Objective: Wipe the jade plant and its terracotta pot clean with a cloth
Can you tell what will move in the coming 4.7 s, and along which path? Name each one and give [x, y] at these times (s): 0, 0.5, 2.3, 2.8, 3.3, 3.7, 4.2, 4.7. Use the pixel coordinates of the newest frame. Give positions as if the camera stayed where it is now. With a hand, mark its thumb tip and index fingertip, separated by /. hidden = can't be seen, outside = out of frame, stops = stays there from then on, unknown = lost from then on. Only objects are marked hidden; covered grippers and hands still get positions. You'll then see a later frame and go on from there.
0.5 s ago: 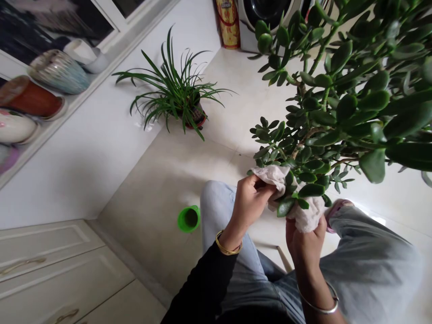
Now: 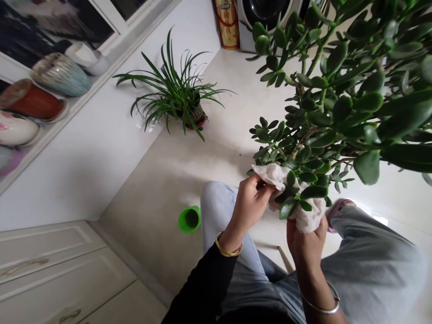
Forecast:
white cloth: [303, 211] [303, 208] [308, 203] [292, 224] [302, 207] [300, 183] [305, 185] [318, 207]
left hand: [280, 182]/[277, 181] [288, 184]/[293, 170] [256, 179]/[256, 176] [241, 207]/[240, 196] [268, 199]/[263, 177] [278, 191]/[290, 186] [275, 188]/[286, 190] [277, 190]/[289, 190]
right hand: [294, 206]/[299, 193] [293, 206]/[298, 193] [321, 206]/[325, 191] [302, 226]/[318, 211] [310, 198]/[318, 184] [296, 192]/[296, 175] [308, 198]/[309, 191] [328, 202]/[330, 197]

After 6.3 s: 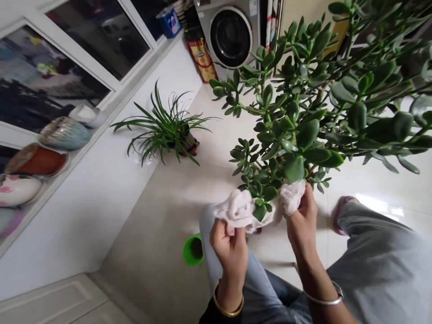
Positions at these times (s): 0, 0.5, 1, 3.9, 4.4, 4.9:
white cloth: [275, 209] [280, 220] [276, 195] [273, 195] [276, 195] [279, 197]
left hand: [241, 213]/[239, 206] [248, 209]/[249, 205] [255, 189]/[255, 193] [253, 188]/[250, 191] [263, 197]/[254, 193] [264, 197]/[255, 196]
right hand: [280, 196]/[286, 186] [287, 216]/[294, 207] [276, 188]/[279, 186] [268, 187]/[279, 181] [268, 188]/[280, 181] [269, 192]/[280, 184]

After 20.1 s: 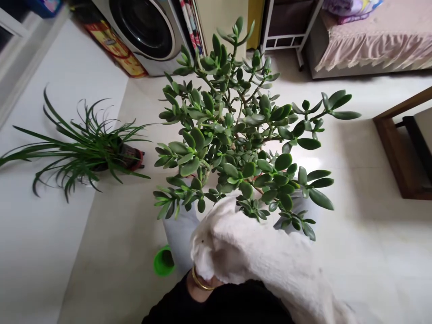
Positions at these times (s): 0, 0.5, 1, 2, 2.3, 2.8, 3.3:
white cloth: hidden [277, 250] [281, 225] [281, 209] stops

